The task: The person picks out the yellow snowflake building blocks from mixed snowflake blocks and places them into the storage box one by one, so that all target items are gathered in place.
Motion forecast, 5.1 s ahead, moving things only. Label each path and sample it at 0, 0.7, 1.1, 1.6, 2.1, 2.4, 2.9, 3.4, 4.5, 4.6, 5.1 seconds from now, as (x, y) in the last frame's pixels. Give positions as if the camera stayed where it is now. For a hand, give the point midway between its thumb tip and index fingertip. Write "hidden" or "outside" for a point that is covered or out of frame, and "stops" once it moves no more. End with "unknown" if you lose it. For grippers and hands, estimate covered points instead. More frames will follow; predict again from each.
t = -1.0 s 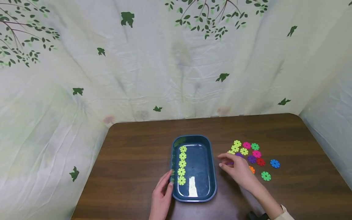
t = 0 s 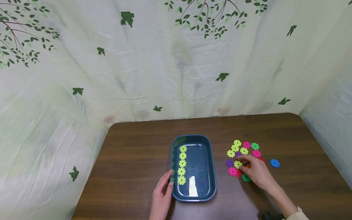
yellow snowflake block: (238, 164) (238, 164) (239, 163) (239, 164) (232, 163) (227, 161) (221, 157) (208, 159) (192, 169) (191, 170) (190, 173)
right hand: (233, 163) (230, 164) (231, 164) (233, 162) (227, 162) (222, 160) (215, 156) (201, 158) (184, 167) (184, 168) (182, 170)

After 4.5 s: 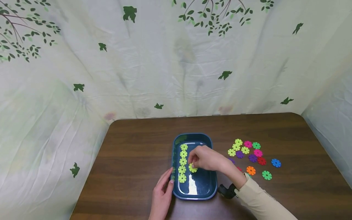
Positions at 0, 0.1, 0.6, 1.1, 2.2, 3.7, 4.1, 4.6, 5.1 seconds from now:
yellow snowflake block: (193, 167) (193, 169) (191, 172) (190, 175) (191, 179) stops
right hand: (185, 165) (185, 167) (183, 169) (182, 171) (182, 171) (190, 166) (199, 161) (214, 157) (223, 155)

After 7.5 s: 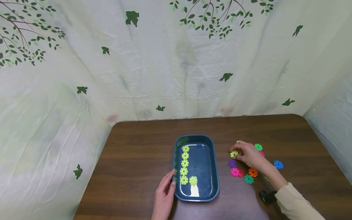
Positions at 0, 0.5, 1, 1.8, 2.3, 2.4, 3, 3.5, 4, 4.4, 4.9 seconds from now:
yellow snowflake block: (234, 155) (236, 157) (238, 157) (233, 157) (225, 158) (224, 158) (216, 158) (206, 161) (197, 164) (191, 166) (190, 165)
right hand: (227, 155) (230, 157) (233, 157) (229, 156) (221, 157) (220, 156) (213, 156) (203, 160) (193, 163) (187, 164) (184, 163)

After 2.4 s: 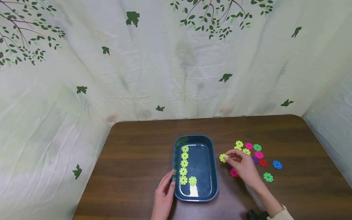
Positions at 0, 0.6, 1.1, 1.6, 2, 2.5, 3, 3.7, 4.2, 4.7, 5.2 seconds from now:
yellow snowflake block: (223, 158) (215, 158) (206, 161) (196, 164) (190, 166) (190, 165) (191, 168) (192, 171) stops
right hand: (220, 157) (213, 156) (203, 160) (193, 163) (187, 164) (184, 164) (185, 166) (187, 167) (187, 167) (183, 164) (182, 157)

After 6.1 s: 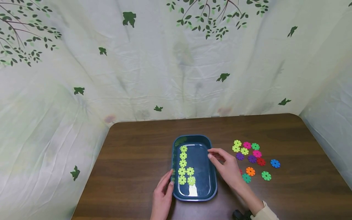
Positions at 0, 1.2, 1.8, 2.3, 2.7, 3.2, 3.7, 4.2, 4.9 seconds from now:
yellow snowflake block: (245, 151) (245, 151) (245, 151) (245, 151) (243, 151) (243, 152) (243, 152) (244, 153) (238, 155)
right hand: (203, 154) (232, 154) (237, 151) (237, 151) (237, 151) (236, 152) (236, 153) (238, 153) (234, 155)

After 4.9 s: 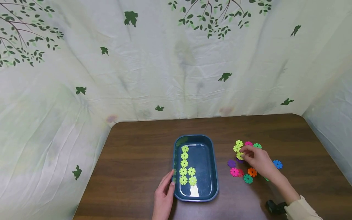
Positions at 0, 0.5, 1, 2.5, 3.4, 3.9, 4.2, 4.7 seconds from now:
yellow snowflake block: (240, 156) (233, 156) (224, 155) (198, 156) (190, 156) (191, 158) (192, 159) (192, 161)
right hand: (235, 155) (229, 155) (221, 154) (195, 155) (185, 155) (185, 156) stops

